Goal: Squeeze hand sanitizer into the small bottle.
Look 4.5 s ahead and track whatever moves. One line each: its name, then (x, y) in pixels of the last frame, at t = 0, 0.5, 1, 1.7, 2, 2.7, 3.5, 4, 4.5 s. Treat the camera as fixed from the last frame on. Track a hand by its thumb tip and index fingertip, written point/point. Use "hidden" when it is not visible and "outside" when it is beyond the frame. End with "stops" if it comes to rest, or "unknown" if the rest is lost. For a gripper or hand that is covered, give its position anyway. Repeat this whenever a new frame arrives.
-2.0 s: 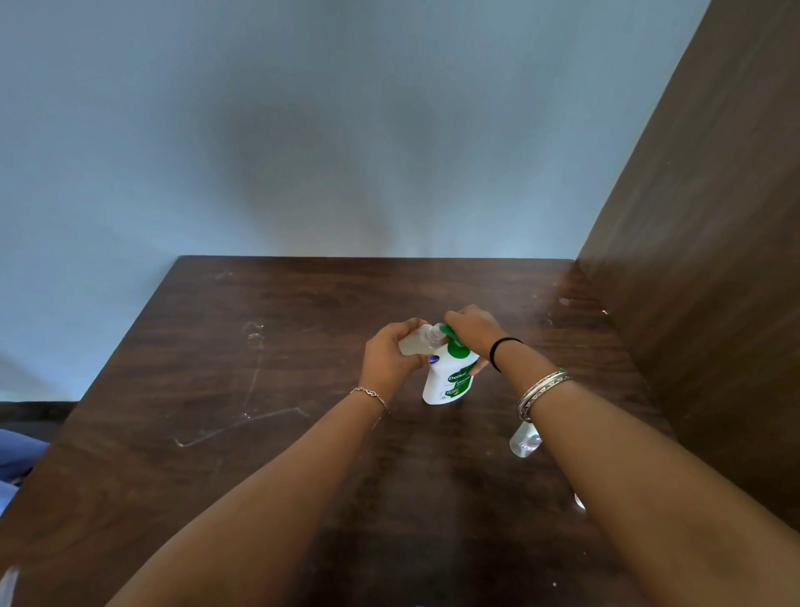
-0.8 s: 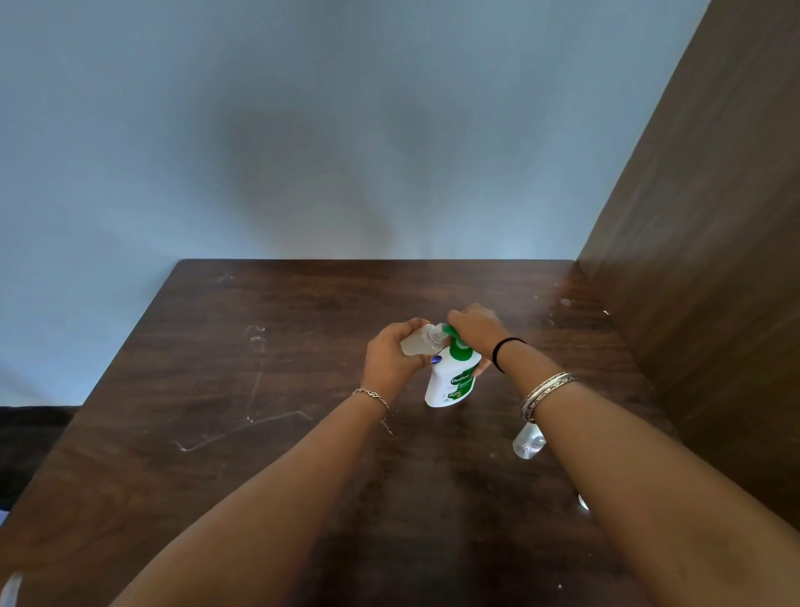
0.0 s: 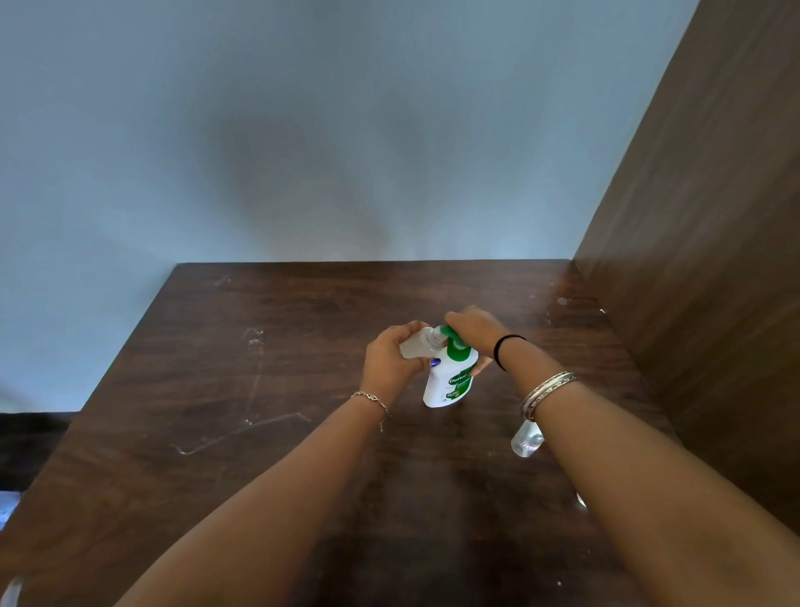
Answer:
right hand: (447, 322)/(450, 337) (451, 324)/(452, 335) (455, 321)/(445, 326) (453, 325)/(449, 325) (450, 315)/(441, 319) (454, 320)/(448, 327) (453, 321)/(446, 333) stops

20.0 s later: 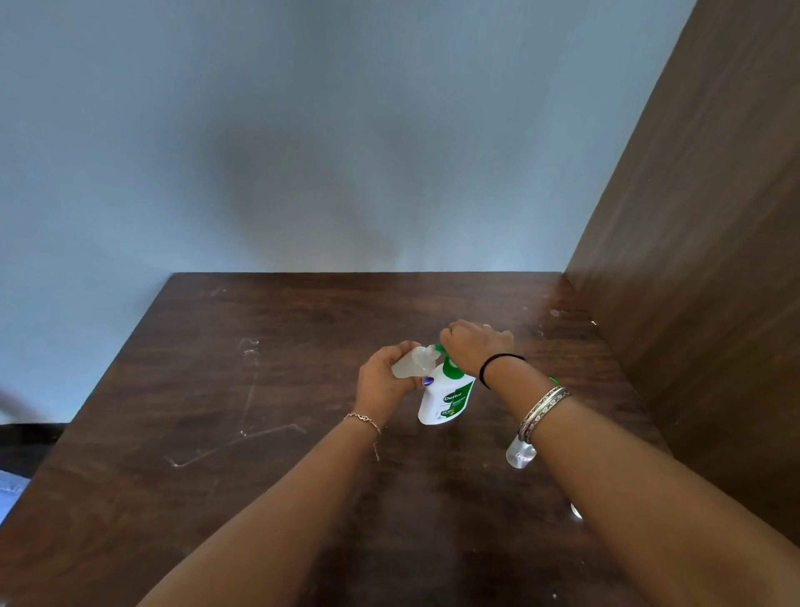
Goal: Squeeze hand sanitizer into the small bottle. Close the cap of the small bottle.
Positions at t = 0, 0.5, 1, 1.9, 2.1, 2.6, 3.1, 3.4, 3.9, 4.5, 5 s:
small translucent bottle: (414, 362) (413, 362) (413, 360) (398, 353) (396, 337) (403, 343) (423, 372) (437, 400) (443, 427) (336, 378) (341, 362)
small white cap: (576, 512) (576, 512) (576, 512) (576, 512) (576, 512) (572, 512) (575, 515) (577, 518) (591, 443) (338, 350) (337, 336)
left hand: (429, 377)/(417, 347) (427, 376)/(417, 347) (428, 374)/(417, 346) (412, 360)/(394, 331) (411, 343)/(394, 316) (417, 348)/(397, 319) (438, 380)/(419, 346) (454, 418)/(436, 376) (458, 444)/(442, 397) (353, 386)/(329, 346) (356, 368)/(329, 330)
right hand: (452, 334)/(449, 343) (452, 331)/(450, 342) (453, 333)/(450, 346) (621, 405)/(613, 408) (574, 508)/(582, 495) (559, 505)/(563, 487) (559, 514)/(557, 488) (568, 512)/(561, 499) (588, 439)/(571, 413) (341, 344)/(343, 323) (344, 326)/(324, 317)

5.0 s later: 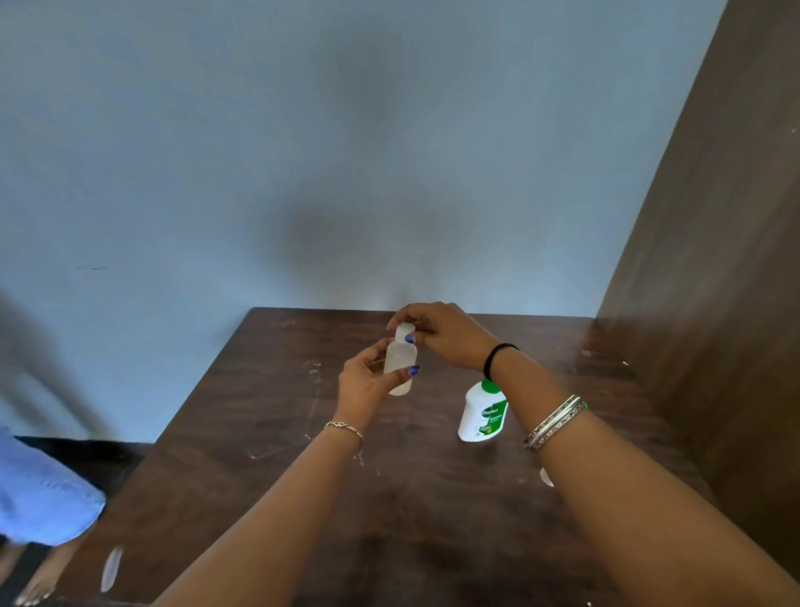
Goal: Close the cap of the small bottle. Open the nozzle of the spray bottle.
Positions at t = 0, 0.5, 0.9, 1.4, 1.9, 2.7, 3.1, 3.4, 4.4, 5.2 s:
small translucent bottle: (400, 365) (416, 365) (420, 365) (422, 369) (425, 371) (404, 405) (360, 419) (348, 420) (358, 421) (358, 421)
small white cap: (405, 333) (423, 329) (426, 332) (429, 335) (428, 338) (409, 382) (363, 400) (348, 401) stops
clear spray bottle with white nozzle: (548, 476) (548, 476) (548, 476) (548, 476) (548, 476) (548, 476) (548, 476) (548, 476) (548, 476) (565, 416)
left hand: (412, 370)/(391, 341) (429, 367)/(408, 342) (433, 370)/(412, 342) (436, 373)/(415, 345) (436, 376)/(417, 349) (416, 411)/(406, 394) (369, 428)/(354, 405) (359, 428)/(345, 405) (588, 447)/(563, 409) (570, 442)/(572, 421)
right hand: (406, 332)/(391, 326) (408, 327)/(431, 327) (420, 330)/(425, 325) (422, 335)/(424, 325) (419, 335)/(433, 332) (403, 382)/(409, 378) (356, 403)/(362, 400) (343, 406)/(346, 401) (579, 409)/(582, 388) (562, 421)/(566, 403)

